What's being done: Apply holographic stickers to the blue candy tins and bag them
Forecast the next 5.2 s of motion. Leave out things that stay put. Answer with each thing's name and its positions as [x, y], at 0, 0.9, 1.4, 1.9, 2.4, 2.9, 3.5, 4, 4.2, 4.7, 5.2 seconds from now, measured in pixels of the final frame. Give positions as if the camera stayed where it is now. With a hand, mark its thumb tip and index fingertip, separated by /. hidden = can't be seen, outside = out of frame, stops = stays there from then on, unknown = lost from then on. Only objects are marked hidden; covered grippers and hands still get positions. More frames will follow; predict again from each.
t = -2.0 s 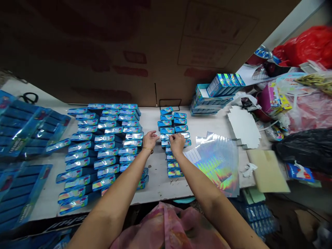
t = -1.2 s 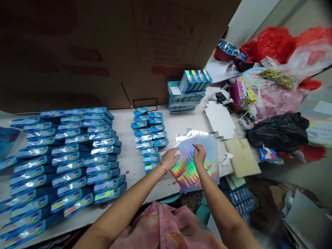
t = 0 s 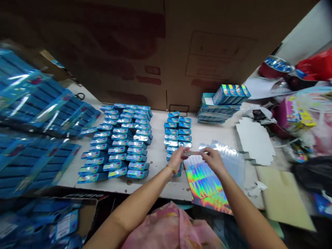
holographic sticker sheet: [206, 184] [206, 184] [206, 184] [203, 176] [207, 179] [210, 180] [207, 173] [207, 173] [207, 173] [207, 173] [205, 177]
holographic sticker strip: [195, 153] [168, 131] [170, 136] hidden hidden hidden hidden hidden hidden hidden hidden
holographic sticker strip: hidden hidden hidden hidden hidden [215, 153] [172, 133] [167, 124] [167, 125] [168, 125] hidden
left hand: [185, 146]/[190, 148] [164, 130]/[162, 127] [162, 130]/[162, 128] [201, 157]/[200, 151] [208, 154]/[207, 157] [205, 149]/[206, 149] [168, 134]/[166, 130] [162, 123]/[161, 120] [163, 124]/[162, 120] [161, 128]/[165, 126] [203, 156]/[201, 152]
right hand: [202, 153]/[202, 155] [174, 130]/[173, 132] [179, 136]/[175, 132] [219, 159]/[214, 155] [212, 156]/[209, 152] [223, 157]/[220, 159] [178, 133]/[178, 136] [173, 123]/[172, 125] [173, 124]/[172, 125] [174, 128]/[171, 125] [225, 157]/[220, 154]

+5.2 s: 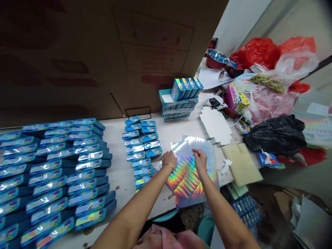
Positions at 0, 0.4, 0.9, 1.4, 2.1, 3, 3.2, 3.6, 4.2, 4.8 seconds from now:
holographic sticker strip: hidden hidden [187, 158] [147, 144] [129, 129] hidden hidden hidden hidden hidden
left hand: [176, 157]/[173, 153] [178, 154]/[178, 155] [176, 150]/[177, 149] [142, 147]/[139, 142] [123, 129]/[121, 125] [177, 155]/[177, 150] [178, 153]/[177, 148] [180, 150]/[180, 152] [182, 151]/[181, 154] [168, 147]/[166, 144]
right hand: [195, 152]/[191, 150] [183, 153]/[179, 150] [191, 154]/[189, 155] [153, 142]/[155, 143] [135, 125]/[135, 128] [193, 146]/[188, 143] [192, 150]/[187, 147] [184, 151]/[181, 148] [186, 153]/[183, 151] [178, 142]/[178, 144]

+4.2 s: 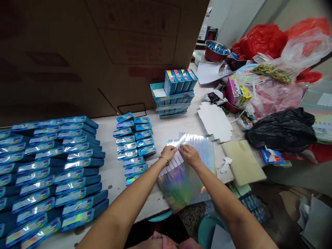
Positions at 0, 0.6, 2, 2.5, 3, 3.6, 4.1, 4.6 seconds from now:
holographic sticker sheet: [179, 180] [178, 178] [178, 178] [178, 178] [178, 178] [178, 178] [178, 178] [172, 178]
row of blue candy tins: [129, 154] [129, 154] [129, 154] [128, 157] [130, 157] [129, 158] [110, 166] [106, 161]
holographic sticker strip: hidden [164, 142] [124, 118] [122, 117] [122, 118] hidden hidden hidden
left hand: [176, 149]/[176, 152] [157, 145]/[158, 141] [117, 122]/[116, 120] [120, 125]/[118, 119] unknown
right hand: [181, 152]/[177, 149] [169, 139]/[170, 141] [129, 115]/[128, 114] [131, 117]/[128, 115] [134, 122]/[128, 114] [121, 194]/[125, 167] [82, 203]/[93, 173] [177, 173]/[174, 166]

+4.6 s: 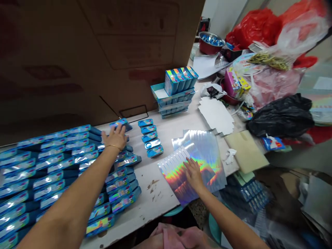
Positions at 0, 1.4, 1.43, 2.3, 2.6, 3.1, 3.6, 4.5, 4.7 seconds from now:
holographic sticker sheet: [183, 174] [176, 186] [176, 186] [171, 188] [171, 188] [171, 188] [172, 186] stops
left hand: [131, 134]/[128, 127] [175, 155]/[176, 156] [176, 155]/[176, 156] [150, 160]/[145, 157] [146, 155]/[141, 151] [147, 156]/[143, 149] [160, 164]/[161, 159] [174, 156]/[173, 156] [174, 156]/[173, 157]
right hand: [187, 170]/[184, 163] [188, 163]/[187, 165] [189, 163]/[188, 165] [159, 154]/[160, 154] [159, 150]/[159, 152] [161, 149]/[160, 148] [185, 147]/[180, 144] [181, 156]/[179, 155] [179, 155]/[177, 153]

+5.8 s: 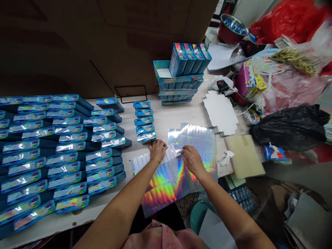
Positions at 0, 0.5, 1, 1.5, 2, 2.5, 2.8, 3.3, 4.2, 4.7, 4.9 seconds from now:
holographic sticker strip: [179, 151] [159, 145] [138, 129] [142, 129] [145, 129] [145, 129] [145, 129] [145, 129] hidden hidden hidden
holographic sticker strip: hidden hidden hidden hidden hidden hidden [175, 146] [169, 142] [140, 121] [143, 121] [143, 121]
left hand: [167, 146]/[166, 147] [152, 148]/[149, 145] [129, 131]/[126, 127] [132, 131]/[132, 127] [157, 147]/[160, 143] [171, 148]/[169, 145] [170, 148]/[169, 145] [158, 142]/[160, 141] [133, 124]/[130, 118] [138, 154]/[139, 147] [143, 172]/[139, 163]
right hand: [182, 153]/[180, 154] [166, 147]/[167, 148] [146, 127]/[147, 130] [150, 127]/[150, 126] [181, 137]/[177, 133] [177, 148]/[174, 145] [180, 152]/[178, 152] [177, 142]/[178, 144] [149, 120]/[149, 120] [178, 139]/[174, 136] [185, 169]/[185, 165]

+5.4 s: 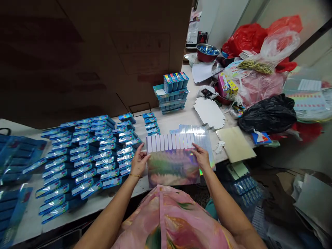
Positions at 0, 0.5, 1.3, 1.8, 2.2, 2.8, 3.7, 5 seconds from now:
holographic sticker sheet: [172, 160] [176, 160] [161, 157] [176, 157] [177, 158] [166, 149] stops
holographic sticker strip: hidden hidden hidden hidden hidden [148, 134] [146, 120] [149, 119]
left hand: [151, 154]/[144, 143] [147, 156]/[149, 151] [140, 142]/[138, 142] [164, 149]/[163, 150] [161, 148]/[161, 148] [141, 133]/[144, 134] [143, 120]/[141, 118] [153, 143]/[154, 147]
right hand: [191, 150]/[192, 143] [200, 147]/[200, 139] [190, 143]/[189, 144] [176, 143]/[174, 141] [164, 152]/[161, 151] [153, 130]/[154, 131] [151, 119]/[151, 120] [157, 145]/[155, 145]

